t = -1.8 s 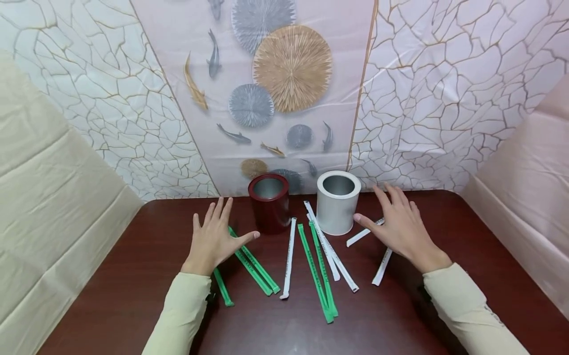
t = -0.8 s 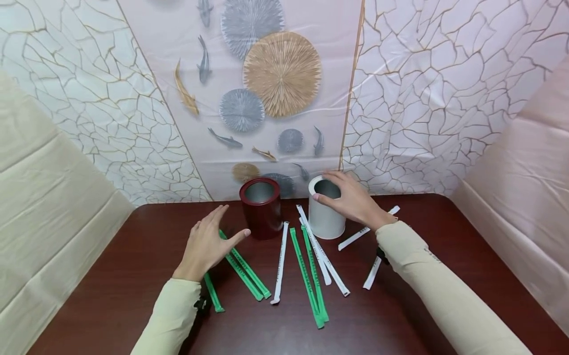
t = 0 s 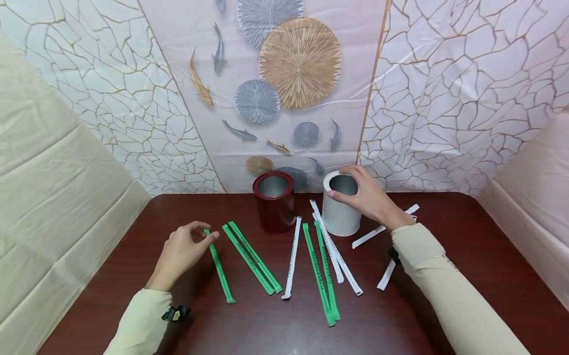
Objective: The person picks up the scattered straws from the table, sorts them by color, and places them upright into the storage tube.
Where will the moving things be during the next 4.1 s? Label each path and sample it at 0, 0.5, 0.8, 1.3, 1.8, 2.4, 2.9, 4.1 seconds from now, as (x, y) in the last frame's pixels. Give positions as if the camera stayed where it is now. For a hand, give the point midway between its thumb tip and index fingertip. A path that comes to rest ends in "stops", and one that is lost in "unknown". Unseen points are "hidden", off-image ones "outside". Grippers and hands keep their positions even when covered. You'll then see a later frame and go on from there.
green wrapped straw: (218, 265) (219, 264) (219, 264) (216, 268) (211, 265) (244, 209) (290, 163) (342, 173)
left hand: (221, 231) (220, 251) (222, 253) (222, 258) (222, 253) (252, 204) (297, 163) (348, 171)

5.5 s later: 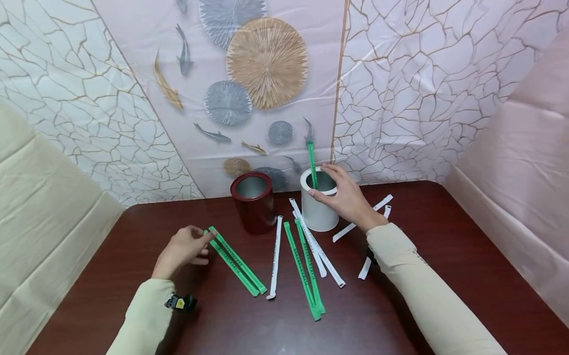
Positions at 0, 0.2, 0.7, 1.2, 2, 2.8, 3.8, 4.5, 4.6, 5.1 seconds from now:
green wrapped straw: (231, 264) (233, 264) (229, 271) (227, 274) (222, 280) (237, 221) (311, 147) (335, 185) stops
left hand: (217, 233) (220, 241) (221, 245) (220, 248) (225, 262) (240, 200) (318, 142) (322, 172) (313, 170) (235, 200)

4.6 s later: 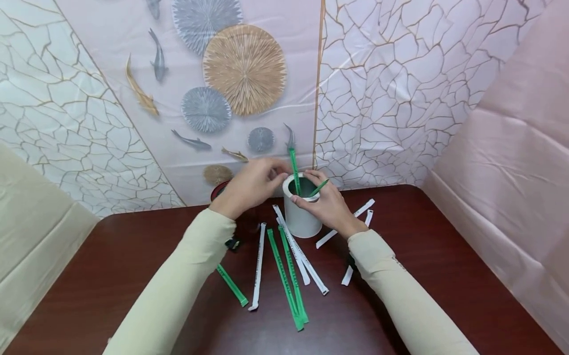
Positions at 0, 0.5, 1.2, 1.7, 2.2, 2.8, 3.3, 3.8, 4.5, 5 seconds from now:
green wrapped straw: (221, 273) (221, 273) (219, 269) (207, 277) (203, 264) (237, 146) (285, 177) (287, 187) stops
left hand: (294, 176) (215, 208) (218, 248) (218, 259) (211, 240) (246, 141) (288, 170) (293, 183) (258, 190) (273, 241)

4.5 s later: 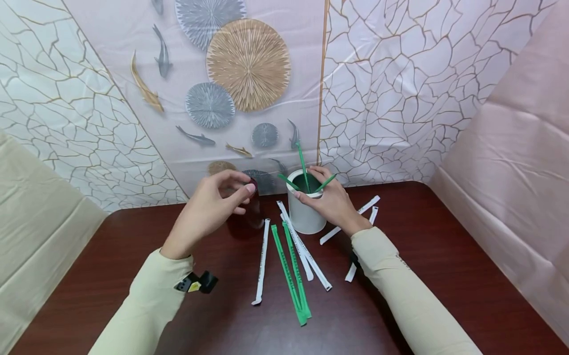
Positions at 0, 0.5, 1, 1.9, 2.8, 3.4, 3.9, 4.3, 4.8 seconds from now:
green wrapped straw: (287, 274) (287, 274) (288, 274) (278, 242) (270, 145) (294, 177) stops
left hand: (261, 186) (276, 238) (285, 250) (281, 209) (270, 131) (296, 170) (266, 164) (281, 223) (296, 253)

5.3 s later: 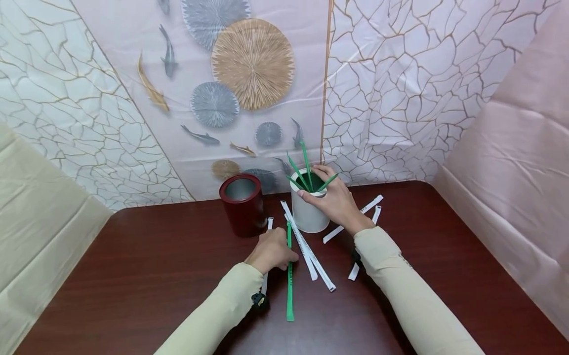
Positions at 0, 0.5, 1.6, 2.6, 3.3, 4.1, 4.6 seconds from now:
green wrapped straw: (290, 270) (287, 237) (311, 164) (317, 184) stops
left hand: (295, 258) (295, 223) (319, 170) (297, 159) (256, 181) stops
right hand: (310, 180) (310, 180) (309, 181) (309, 179) (310, 180) (327, 182) (375, 202)

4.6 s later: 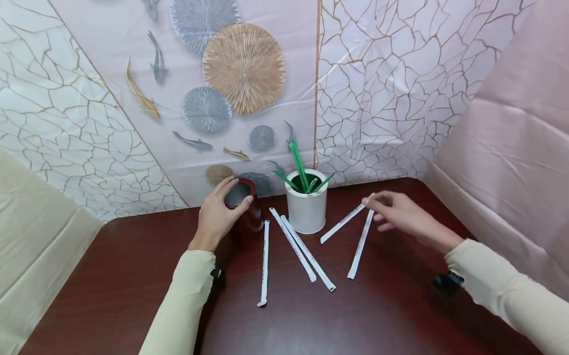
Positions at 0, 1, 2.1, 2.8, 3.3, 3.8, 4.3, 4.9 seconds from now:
white wrapped straw: (362, 243) (372, 243) (321, 139) (234, 169) (224, 196) (230, 200) stops
right hand: (369, 200) (375, 233) (322, 134) (238, 160) (234, 191) (321, 156) (362, 211) (363, 212)

